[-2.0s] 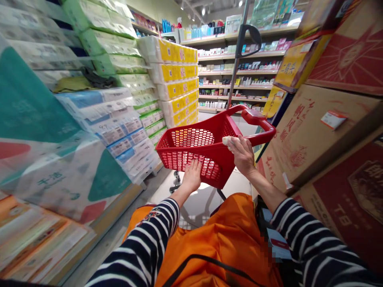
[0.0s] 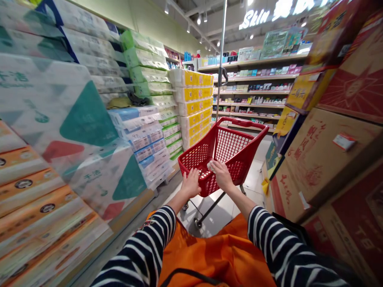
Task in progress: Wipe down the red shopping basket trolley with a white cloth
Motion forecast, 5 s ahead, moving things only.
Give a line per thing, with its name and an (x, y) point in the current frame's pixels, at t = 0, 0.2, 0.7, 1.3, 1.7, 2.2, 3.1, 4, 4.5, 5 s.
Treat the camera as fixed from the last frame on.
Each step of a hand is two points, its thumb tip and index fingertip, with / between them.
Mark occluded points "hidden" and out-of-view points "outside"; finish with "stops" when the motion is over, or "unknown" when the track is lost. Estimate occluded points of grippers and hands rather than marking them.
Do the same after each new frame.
red shopping basket trolley: (217, 159) (217, 158) (218, 155) (211, 157) (208, 156) (208, 154) (210, 157) stops
white cloth: (211, 166) (217, 165) (221, 171) (213, 169) (208, 169) (200, 169) (206, 186) (217, 183) (225, 185) (205, 182)
left hand: (198, 188)/(198, 171) (199, 183)/(201, 171) (203, 183)/(205, 169) (196, 184)/(197, 170) (190, 178)/(187, 164) (185, 177)/(188, 165) (197, 209)/(198, 191) (207, 206)/(208, 190) (207, 207)/(208, 191) (199, 202)/(198, 186)
right hand: (216, 170)/(210, 164) (223, 171)/(217, 164) (223, 175)/(219, 168) (214, 173)/(210, 167) (210, 173)/(207, 167) (205, 176)/(198, 170) (210, 193)/(204, 189) (220, 191)/(215, 185) (230, 192)/(225, 186) (209, 189)/(203, 183)

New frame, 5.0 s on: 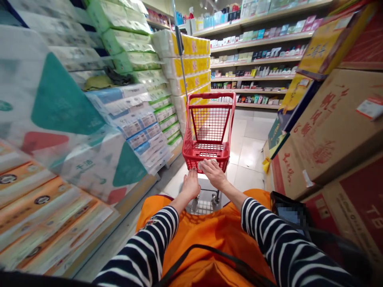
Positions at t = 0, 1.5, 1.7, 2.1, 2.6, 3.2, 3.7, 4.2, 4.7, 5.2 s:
red shopping basket trolley: (208, 140) (211, 142) (213, 142) (216, 143) (213, 141) (208, 142) (207, 141) (205, 141) (207, 144) (209, 146)
white cloth: (202, 165) (223, 153) (232, 151) (241, 148) (227, 154) (229, 153) (234, 150) (219, 144) (217, 142) (183, 133)
left hand: (197, 185)/(195, 169) (192, 168)/(196, 155) (201, 172)/(204, 157) (214, 176)/(220, 161) (212, 169)/(218, 154) (209, 160)/(214, 147) (209, 158)/(214, 144) (198, 159)/(201, 143) (187, 157)/(190, 140) (169, 148)/(170, 131)
right hand: (206, 172)/(199, 167) (230, 156)/(225, 150) (239, 155)/(234, 149) (249, 151)/(243, 145) (236, 157)/(230, 149) (238, 160)/(232, 151) (240, 158)/(235, 148) (224, 151)/(219, 141) (222, 149)/(218, 140) (190, 140)/(184, 133)

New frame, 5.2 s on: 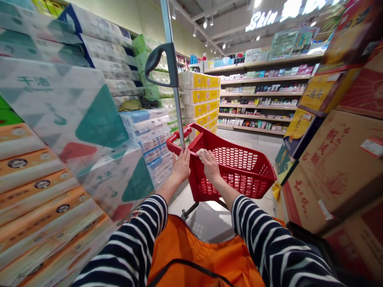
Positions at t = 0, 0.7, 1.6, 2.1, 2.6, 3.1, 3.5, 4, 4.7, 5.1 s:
white cloth: (200, 153) (240, 167) (239, 167) (258, 171) (262, 171) (262, 172) (239, 167) (233, 165) (222, 161) (231, 168)
left hand: (187, 166)/(189, 151) (197, 170)/(199, 155) (218, 177)/(221, 164) (216, 178)/(219, 164) (216, 179)/(218, 164) (216, 178)/(218, 164) (207, 174)/(209, 159) (203, 172)/(204, 158) (213, 173)/(217, 158) (231, 172)/(229, 162)
right hand: (207, 161)/(201, 153) (245, 174)/(239, 166) (243, 174)/(237, 166) (261, 178)/(257, 169) (260, 179)/(260, 168) (261, 179)/(258, 170) (241, 176)/(239, 168) (233, 175)/(232, 166) (223, 173)/(222, 160) (253, 150)/(243, 142)

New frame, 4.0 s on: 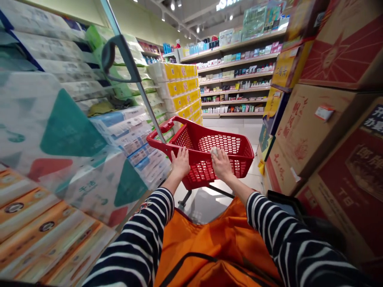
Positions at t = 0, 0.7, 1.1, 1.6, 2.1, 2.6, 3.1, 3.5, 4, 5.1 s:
white cloth: (214, 151) (203, 150) (212, 154) (213, 155) (209, 155) (196, 151) (190, 151) (185, 148) (191, 150) (243, 154)
left hand: (187, 163)/(187, 150) (196, 163)/(197, 147) (212, 158)/(210, 149) (214, 161)/(210, 151) (206, 154)/(207, 152) (192, 152)/(191, 144) (188, 152)/(188, 143) (184, 150)/(184, 141) (190, 152)/(191, 143) (193, 162)/(193, 148)
right hand: (215, 160)/(213, 153) (205, 160)/(203, 149) (226, 134)/(217, 128) unknown

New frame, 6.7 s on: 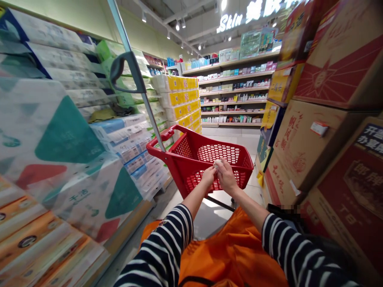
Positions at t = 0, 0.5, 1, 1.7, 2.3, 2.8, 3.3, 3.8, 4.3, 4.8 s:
white cloth: (217, 165) (229, 164) (239, 163) (223, 160) (146, 112) (153, 145) (153, 134) (157, 146) (174, 170) (191, 183)
left hand: (217, 167)/(220, 165) (199, 171)/(199, 160) (186, 174)/(186, 159) (178, 177)/(177, 162) (162, 163)/(155, 148) (160, 164)/(155, 150) (162, 167)/(156, 153) (165, 179)/(159, 164) (170, 188)/(167, 174) (185, 192)/(183, 178)

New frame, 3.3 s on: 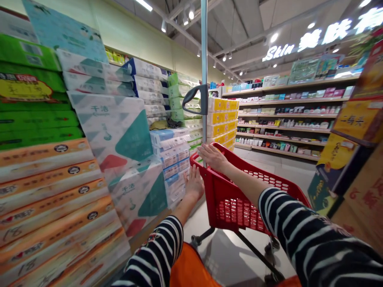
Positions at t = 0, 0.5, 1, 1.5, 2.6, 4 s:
white cloth: (200, 150) (200, 162) (209, 190) (224, 210) (257, 223) (269, 204)
left hand: (200, 183)/(197, 168) (199, 196)/(196, 179) (202, 209)/(200, 191) (217, 219)/(216, 201) (247, 232)/(248, 213) (257, 228)/(259, 211)
right hand: (204, 157)/(198, 153) (205, 171)/(199, 166) (215, 201)/(208, 196) (228, 216)/(221, 209) (270, 232)/(257, 221) (281, 218)/(271, 207)

